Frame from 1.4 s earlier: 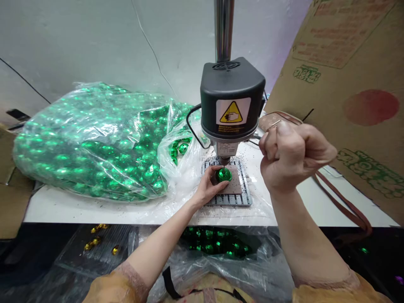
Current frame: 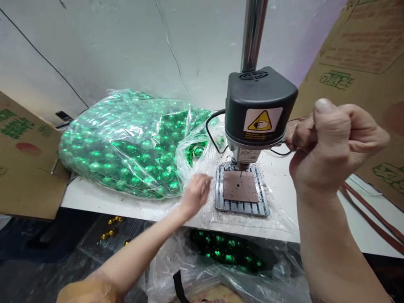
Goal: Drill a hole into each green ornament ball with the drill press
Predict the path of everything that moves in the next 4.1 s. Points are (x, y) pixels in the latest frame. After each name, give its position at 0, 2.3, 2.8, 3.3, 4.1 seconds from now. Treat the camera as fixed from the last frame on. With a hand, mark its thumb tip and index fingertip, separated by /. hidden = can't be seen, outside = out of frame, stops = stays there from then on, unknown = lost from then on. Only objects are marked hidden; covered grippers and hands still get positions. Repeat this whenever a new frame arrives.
large clear bag of green ornaments: (136, 145) (136, 145) (143, 155) (137, 141) (131, 146)
left hand: (208, 187)/(213, 180) (244, 255)/(246, 243) (102, 173)/(100, 178) (113, 138)/(111, 143) (196, 185)/(192, 179)

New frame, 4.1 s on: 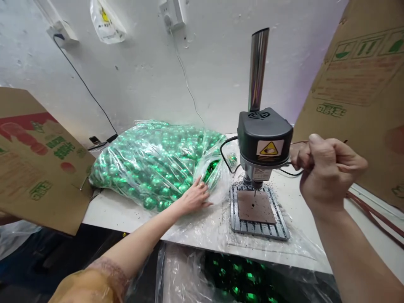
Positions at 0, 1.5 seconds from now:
drill press feed lever: (299, 159) (313, 164)
left hand: (212, 203)/(207, 196) (207, 191)/(214, 182)
right hand: (306, 137)/(312, 165) (317, 139)/(313, 170)

